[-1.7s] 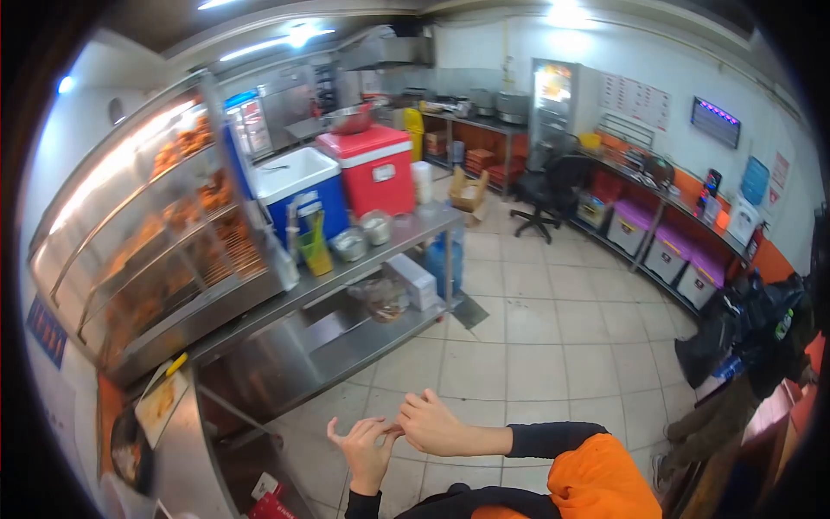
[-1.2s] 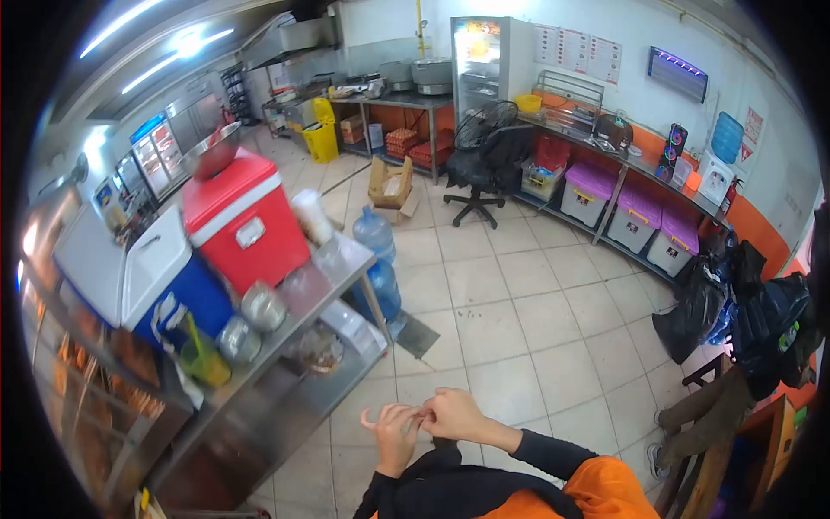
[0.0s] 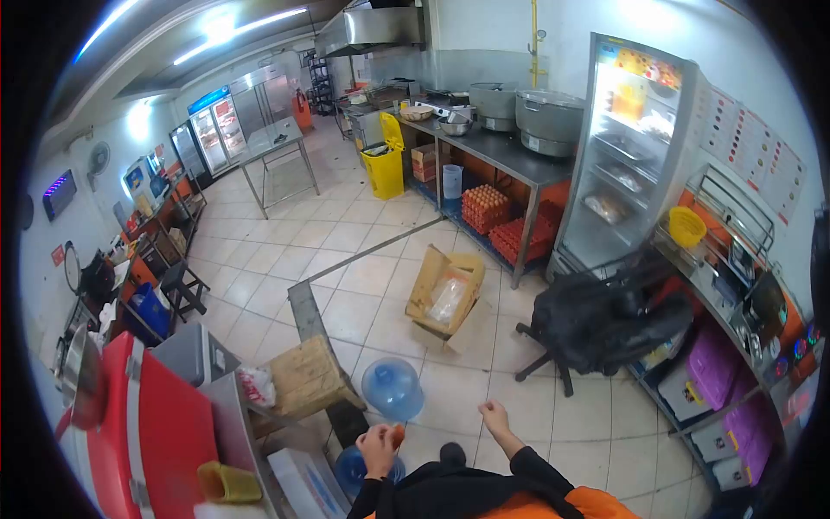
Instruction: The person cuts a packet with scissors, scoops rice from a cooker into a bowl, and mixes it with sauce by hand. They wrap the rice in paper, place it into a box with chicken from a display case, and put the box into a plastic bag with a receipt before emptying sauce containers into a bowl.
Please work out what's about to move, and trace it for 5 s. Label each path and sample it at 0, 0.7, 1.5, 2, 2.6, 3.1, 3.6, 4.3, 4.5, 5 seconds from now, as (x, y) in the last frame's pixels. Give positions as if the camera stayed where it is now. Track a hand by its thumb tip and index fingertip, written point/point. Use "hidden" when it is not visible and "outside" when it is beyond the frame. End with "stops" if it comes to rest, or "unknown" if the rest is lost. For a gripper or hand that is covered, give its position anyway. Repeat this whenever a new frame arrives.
orange sauce packet: (397, 435) (380, 263) (365, 230) (332, 199) (352, 159) (372, 142) (404, 129) (420, 134) (427, 136) (443, 161)
yellow-handled scissors: hidden hidden (440, 130) (440, 130) (440, 130) (439, 128) (444, 131) (422, 129) (422, 136) (432, 156)
left hand: (392, 430)/(390, 429) (376, 256)/(374, 263) (359, 226)/(358, 231) (328, 195)/(327, 197) (346, 155)/(347, 159) (370, 139)/(370, 141) (405, 127)/(406, 128) (422, 133)/(425, 135) (429, 135)/(434, 137) (444, 159)/(453, 162)
right hand: (481, 401)/(481, 404) (486, 260)/(490, 258) (465, 246)/(465, 247) (406, 187)/(409, 188) (431, 134)/(432, 135) (435, 133)/(439, 131) (439, 135)/(440, 136) (416, 130)/(423, 135) (417, 138)/(424, 141) (427, 158)/(431, 163)

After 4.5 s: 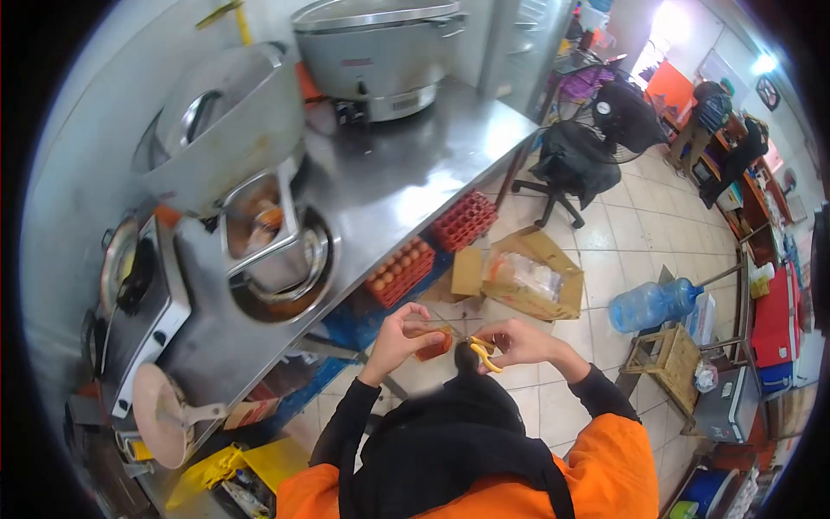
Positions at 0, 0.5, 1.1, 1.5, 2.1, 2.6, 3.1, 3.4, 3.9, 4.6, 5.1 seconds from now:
orange sauce packet: (433, 343) (556, 265) (570, 234) (507, 260) hidden hidden outside outside (617, 505) (679, 506) (691, 490)
yellow-handled scissors: (477, 348) (583, 279) (586, 263) (562, 266) (397, 203) hidden hidden hidden hidden hidden hidden
left hand: (440, 333)/(427, 317) (560, 259)/(545, 243) (575, 232)/(564, 219) (512, 257)/(503, 252) (417, 478)/(419, 491) outside outside outside (627, 499)/(629, 498) (681, 504)/(684, 500) (693, 489)/(692, 486)
right hand: (482, 369)/(476, 343) (580, 297)/(578, 289) (579, 269)/(580, 270) (550, 270)/(557, 262) (402, 201)/(397, 188) (444, 441)/(431, 436) outside outside outside outside (690, 518)/outside

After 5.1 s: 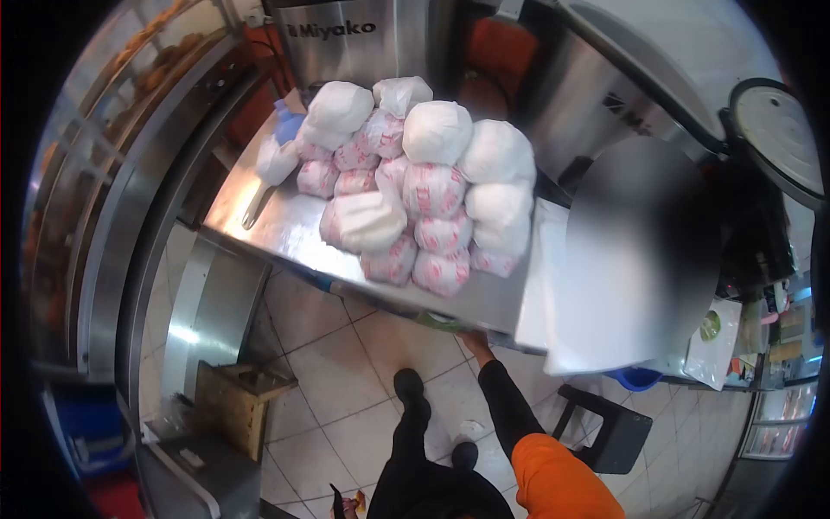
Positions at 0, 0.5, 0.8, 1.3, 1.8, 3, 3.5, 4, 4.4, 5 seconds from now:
orange sauce packet: (354, 503) (332, 453) (377, 447) (546, 393) (623, 362) (639, 296) (688, 284) (775, 260) (774, 282) (754, 279)
green bucket with white rim: (444, 322) (469, 371) (557, 450) (769, 351) (765, 298) (722, 306) stops
small yellow bowl: hidden hidden hidden (737, 364) (750, 314) (764, 291) (665, 230) (701, 242) stops
left hand: (350, 499)/(346, 498) (324, 450)/(325, 453) (351, 410)/(349, 404) (524, 389)/(528, 381) (616, 368)/(619, 362) (632, 297)/(637, 287) (682, 282)/(687, 269) (774, 247)/(765, 216) (780, 282)/(782, 239) (755, 267)/(754, 263)
right hand: (456, 330)/(466, 321) (484, 368)/(496, 359) (553, 438)/(559, 444) (780, 384)/(778, 369) (771, 312)/(772, 295) (771, 280)/(758, 278) (671, 215)/(660, 208) (782, 291)/(791, 269) (774, 285)/(776, 280) (760, 276)/(758, 271)

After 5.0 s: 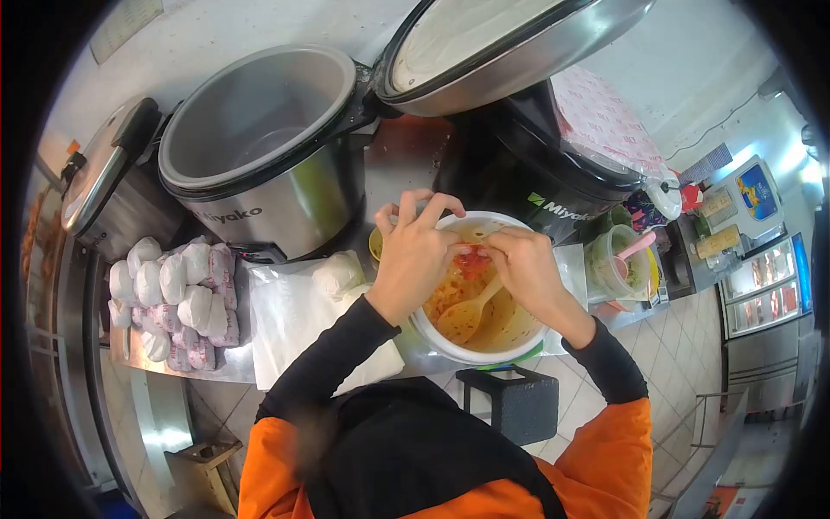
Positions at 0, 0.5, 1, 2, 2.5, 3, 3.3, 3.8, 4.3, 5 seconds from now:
orange sauce packet: (472, 259) (482, 251) (491, 260) (605, 371) outside outside outside hidden hidden hidden
left hand: (460, 246)/(458, 240) (462, 251)/(462, 249) (463, 259)/(471, 253) (530, 465)/(554, 416) outside outside outside outside outside outside
right hand: (494, 246)/(487, 241) (487, 252)/(486, 248) (514, 263)/(499, 252) (602, 396)/(602, 383) outside outside outside unknown

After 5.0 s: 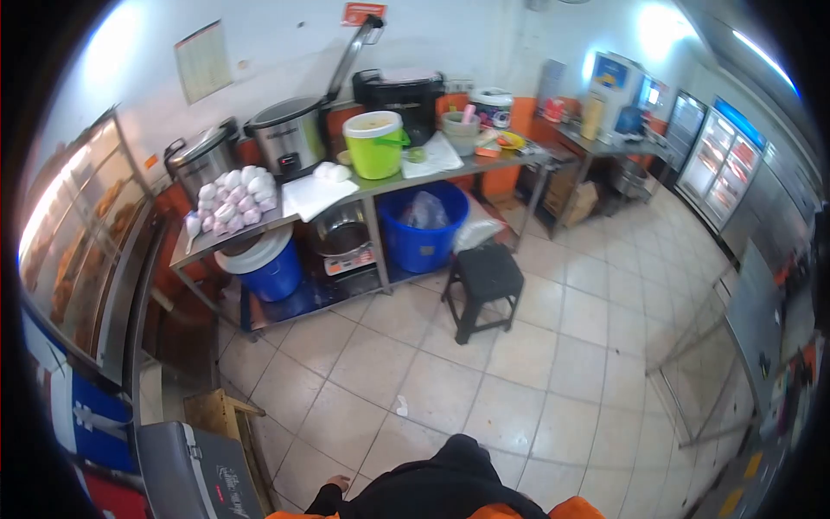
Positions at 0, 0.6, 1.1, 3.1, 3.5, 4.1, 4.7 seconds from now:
left hand: (355, 477)/(351, 477) (298, 296)/(293, 294) (223, 260)/(230, 270) unknown
right hand: (514, 498)/(515, 496) (416, 241)/(423, 240) (349, 187)/(351, 178) unknown

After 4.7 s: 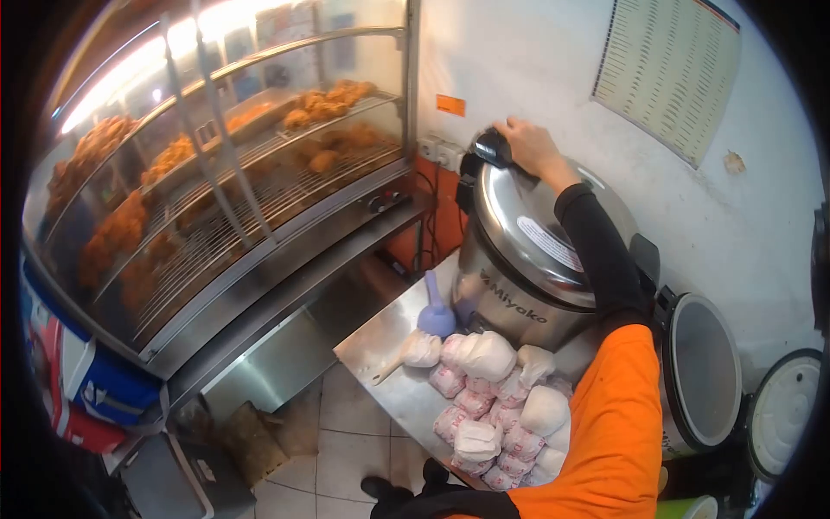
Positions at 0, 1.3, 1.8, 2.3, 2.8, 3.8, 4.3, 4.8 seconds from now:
steel rice cooker lid: (551, 221) (737, 262) stops
blue rice scoop: (436, 313) (423, 282) (520, 209) (560, 243) (591, 203) (637, 246) (653, 352) (649, 438)
left hand: (331, 498)/(321, 499) (414, 283)/(415, 274) (387, 304)/(393, 295) (365, 329)/(356, 311) (367, 330)/(357, 314) (371, 334)/(358, 314) unknown
right hand: (512, 136)/(501, 125) (724, 311)/(732, 292) (527, 239)/(534, 222) (591, 249)/(593, 239) (610, 224)/(611, 213) (623, 264)/(619, 275) unknown

